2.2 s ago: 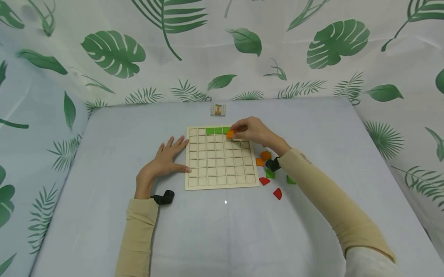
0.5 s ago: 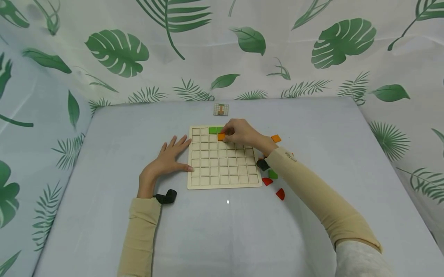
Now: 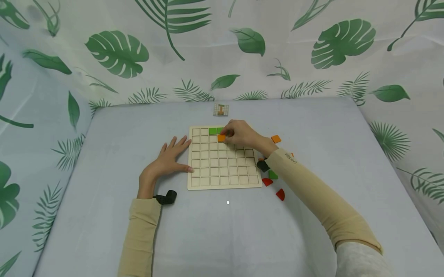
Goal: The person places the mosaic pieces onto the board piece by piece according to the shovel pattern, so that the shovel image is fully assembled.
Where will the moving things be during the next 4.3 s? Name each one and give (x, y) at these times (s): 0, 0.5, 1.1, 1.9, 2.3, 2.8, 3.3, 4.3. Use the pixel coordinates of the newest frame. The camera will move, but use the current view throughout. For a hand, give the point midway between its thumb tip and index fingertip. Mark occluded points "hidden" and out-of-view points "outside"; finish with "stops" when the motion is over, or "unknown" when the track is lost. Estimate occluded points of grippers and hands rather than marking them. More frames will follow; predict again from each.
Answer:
right hand: (230, 138) (232, 138) (240, 138) (256, 143) (262, 146) (269, 150) (273, 155) (274, 156)

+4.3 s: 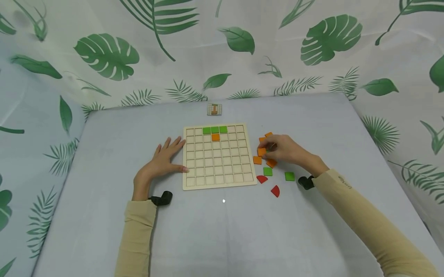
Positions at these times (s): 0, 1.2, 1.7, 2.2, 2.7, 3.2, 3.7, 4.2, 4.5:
orange square tile: (262, 152) (256, 147) (249, 145) (242, 144) (237, 144) (230, 144) (223, 144) (219, 144) (217, 144)
right hand: (268, 153) (265, 145) (258, 144) (251, 144) (246, 144) (238, 143) (231, 143) (227, 143) (226, 144)

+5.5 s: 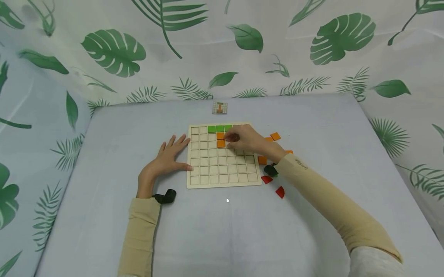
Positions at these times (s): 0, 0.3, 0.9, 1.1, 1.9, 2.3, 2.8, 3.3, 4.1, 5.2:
orange square tile: (262, 160) (262, 160) (262, 160) (262, 160) (262, 160) (262, 160) (262, 159) (263, 158) (262, 156) (257, 152)
right hand: (233, 143) (238, 143) (254, 146) (259, 149) (267, 159) (268, 161) (268, 160) (267, 155) stops

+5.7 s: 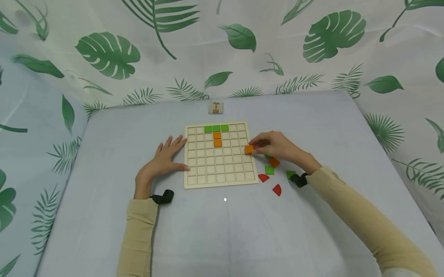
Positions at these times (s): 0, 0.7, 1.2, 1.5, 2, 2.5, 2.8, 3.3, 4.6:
orange square tile: (249, 149) (242, 147) (239, 146) (235, 146) (229, 147) (224, 149) (221, 150) stops
right hand: (258, 149) (252, 147) (248, 146) (244, 146) (238, 147) (233, 149) (230, 150) (226, 150) (233, 149)

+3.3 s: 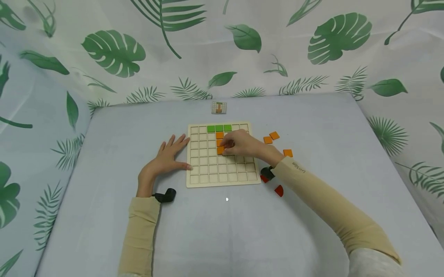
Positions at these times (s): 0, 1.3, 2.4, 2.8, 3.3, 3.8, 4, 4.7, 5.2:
orange square tile: (268, 140) (268, 140) (268, 140) (268, 140) (268, 140) (267, 140) (266, 141) (257, 142) (246, 147)
right hand: (229, 150) (236, 149) (266, 142) (271, 140) (273, 141) (273, 139) (273, 138) (265, 141) (255, 147)

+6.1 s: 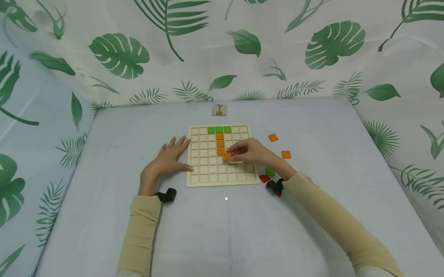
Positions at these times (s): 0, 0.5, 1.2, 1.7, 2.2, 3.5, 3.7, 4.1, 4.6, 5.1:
right hand: (236, 156) (230, 158) (229, 160) (229, 160) (230, 159) (237, 152) (238, 153) (243, 150) (255, 143) (271, 137)

